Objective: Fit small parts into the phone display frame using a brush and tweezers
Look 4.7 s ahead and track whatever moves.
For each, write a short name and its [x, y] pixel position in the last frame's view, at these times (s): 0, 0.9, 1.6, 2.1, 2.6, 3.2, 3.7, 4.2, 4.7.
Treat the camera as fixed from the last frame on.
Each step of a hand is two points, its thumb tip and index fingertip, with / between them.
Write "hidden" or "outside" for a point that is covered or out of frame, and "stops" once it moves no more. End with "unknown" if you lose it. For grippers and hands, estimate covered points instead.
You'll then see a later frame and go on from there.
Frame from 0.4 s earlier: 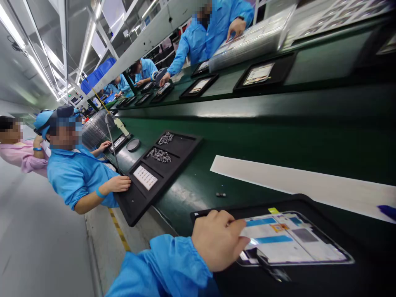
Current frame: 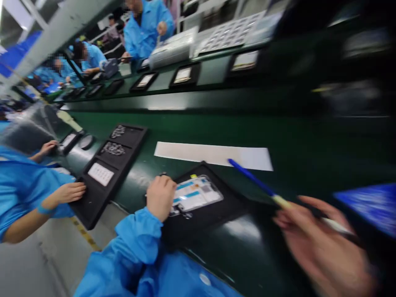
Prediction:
blue-handled brush: [260, 184] [183, 156] [202, 179] [217, 198] [228, 196] [190, 182] [197, 182] [202, 182] [207, 175]
black tweezers with white wrap: [337, 227] [229, 175] [256, 213] [280, 248] [334, 251] [264, 200] [257, 207] [260, 210] [260, 211]
black foam tray: [201, 206] [201, 206] [201, 206] [194, 212] [227, 229] [219, 224] stops
phone display frame with blue strips: [193, 195] [203, 199] [199, 204] [198, 205] [198, 205] [227, 220] [221, 231] stops
left hand: [178, 188]/[177, 188] [192, 211]/[196, 203] [189, 204]/[189, 189] [163, 188]/[167, 184] [193, 215]/[191, 200] [197, 182]/[192, 180] [209, 183]/[209, 187] [211, 188]/[212, 181] [217, 177]/[205, 174]
right hand: [290, 202]/[299, 198] [201, 168]/[216, 163] unknown

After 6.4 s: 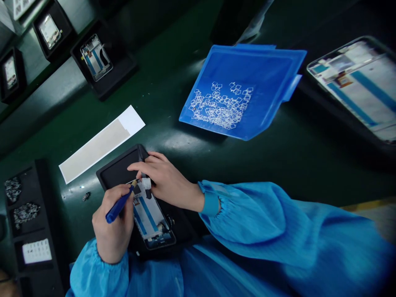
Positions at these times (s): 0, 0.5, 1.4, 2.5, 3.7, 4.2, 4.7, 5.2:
blue-handled brush: [121, 204] [65, 216] [107, 202] [115, 200] [50, 212] [138, 201] [115, 146] [126, 148]
black tweezers with white wrap: [147, 182] [145, 182] [146, 182] [146, 182] [144, 183] [144, 185] [139, 119] [132, 112]
left hand: [131, 194]/[130, 189] [88, 203]/[78, 207] [122, 195]/[116, 193] [128, 190]/[125, 189] [71, 200]/[65, 203] [126, 199]/[133, 186] [109, 153]/[114, 140] [113, 151]/[125, 138]
right hand: [148, 177]/[128, 171] [147, 179]/[127, 172] [150, 177]/[129, 171] [151, 177]/[129, 172] [145, 180]/[127, 175] [136, 177]/[125, 176] [119, 121]/[126, 120] [116, 117]/[129, 119]

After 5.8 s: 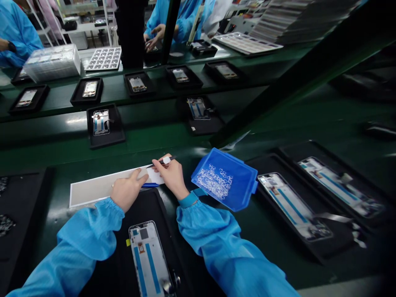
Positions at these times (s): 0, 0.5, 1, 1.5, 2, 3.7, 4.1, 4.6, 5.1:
blue-handled brush: [147, 186] [142, 180] [133, 216] [139, 215] [141, 216] [80, 249] [98, 135] [59, 142] outside
black tweezers with white wrap: [163, 161] [188, 176] [176, 224] [173, 225] [174, 225] [219, 219] [177, 210] [179, 206] [197, 210]
black foam tray: [147, 250] [147, 250] [147, 250] [147, 250] [147, 250] [130, 228] [121, 131] [111, 131] [111, 131]
phone display frame with blue strips: [150, 262] [150, 262] [150, 262] [150, 262] [150, 262] [129, 234] [124, 132] [111, 131] [111, 131]
black foam tray: [105, 125] [105, 125] [105, 125] [105, 125] [105, 125] [105, 125] [105, 125] [78, 133] [145, 264]
phone display frame with blue strips: [101, 122] [101, 122] [101, 122] [101, 122] [101, 122] [101, 122] [101, 122] [73, 130] [134, 225]
left hand: [135, 181]/[146, 175] [132, 182]/[142, 173] [139, 220]/[141, 220] [142, 219]/[142, 222] [143, 221]/[142, 221] [95, 225]/[93, 202] [101, 138]/[97, 139] [66, 144]/[62, 146] outside/[91, 267]
right hand: [153, 160]/[158, 164] [178, 169]/[177, 175] [160, 220]/[163, 228] [157, 220]/[162, 229] [158, 220]/[163, 229] [204, 208]/[194, 207] [167, 206]/[164, 207] [168, 202]/[160, 199] [192, 201]/[184, 187]

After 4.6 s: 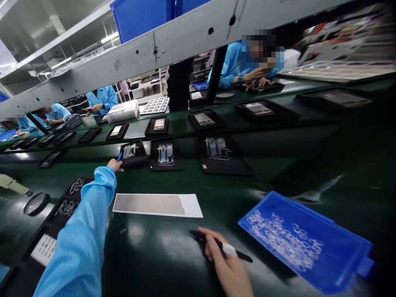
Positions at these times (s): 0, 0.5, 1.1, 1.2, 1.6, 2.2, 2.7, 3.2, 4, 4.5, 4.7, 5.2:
blue-handled brush: [119, 158] [104, 284] [117, 231] [120, 229] [118, 240] [125, 242] [96, 245] [126, 256] [130, 243] [135, 243] [141, 239] [147, 235]
black tweezers with white wrap: [223, 247] [248, 256] [201, 266] [184, 259] [142, 234] [145, 232] [173, 243] [183, 256] [195, 263] [197, 260] [213, 263] [252, 265]
black foam tray: [132, 153] [173, 296] outside outside stops
phone display frame with blue strips: [129, 151] [166, 247] [176, 282] stops
left hand: [124, 160]/[120, 161] [129, 292]/[123, 264] [120, 233]/[120, 224] [123, 230]/[123, 225] [125, 237]/[127, 233] [125, 240]/[129, 233] [101, 239]/[116, 240] [135, 248]/[143, 263] [142, 243]/[141, 244] [145, 243]/[141, 241] [147, 239]/[144, 235] [160, 242]/[153, 233]
right hand: [208, 234]/[199, 231] [238, 238]/[231, 225] [185, 246]/[182, 235] [168, 245]/[165, 235] [130, 238]/[131, 226] [130, 234]/[137, 224] [156, 249]/[159, 233] [164, 261]/[164, 242] [171, 253]/[176, 240] [176, 254]/[180, 243] [199, 252]/[202, 242] [246, 244]/[234, 233]

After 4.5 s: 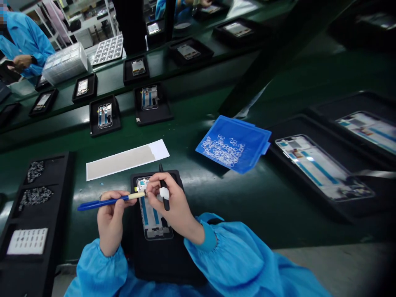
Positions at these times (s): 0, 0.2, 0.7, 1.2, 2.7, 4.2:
blue-handled brush: [111, 201] [116, 196] [122, 190] [129, 195] [151, 193] [141, 191]
black tweezers with white wrap: [164, 190] [176, 186] [201, 175] [169, 189] [176, 191] [175, 190]
phone display frame with blue strips: [155, 208] [155, 208] [155, 208] [166, 221] [171, 227] [166, 226]
left hand: [121, 197]/[118, 197] [122, 193]/[120, 192] [135, 190]/[128, 186] [141, 194]/[137, 187] [161, 192]/[161, 188] [153, 192]/[149, 188]
right hand: [148, 193]/[150, 184] [165, 183]/[167, 175] [197, 164]/[189, 159] [171, 192]/[157, 180] [179, 189]/[170, 189] [177, 188]/[170, 190]

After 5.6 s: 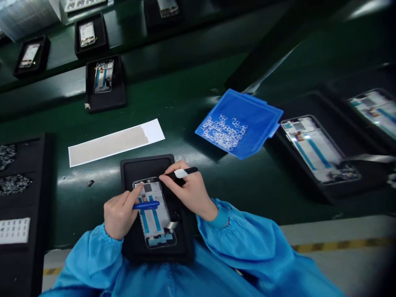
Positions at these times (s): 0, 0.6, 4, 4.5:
blue-handled brush: [142, 205] [143, 206] [119, 227] [136, 214]
black tweezers with white wrap: [179, 174] [172, 181] hidden hidden
phone display frame with blue strips: [154, 213] [153, 213] [141, 191] [141, 191]
left hand: [130, 196]/[142, 185] [133, 196]/[141, 190] [134, 241]/[121, 224] [145, 228]/[133, 217]
right hand: [162, 174]/[167, 176] [157, 180]/[162, 184] unknown

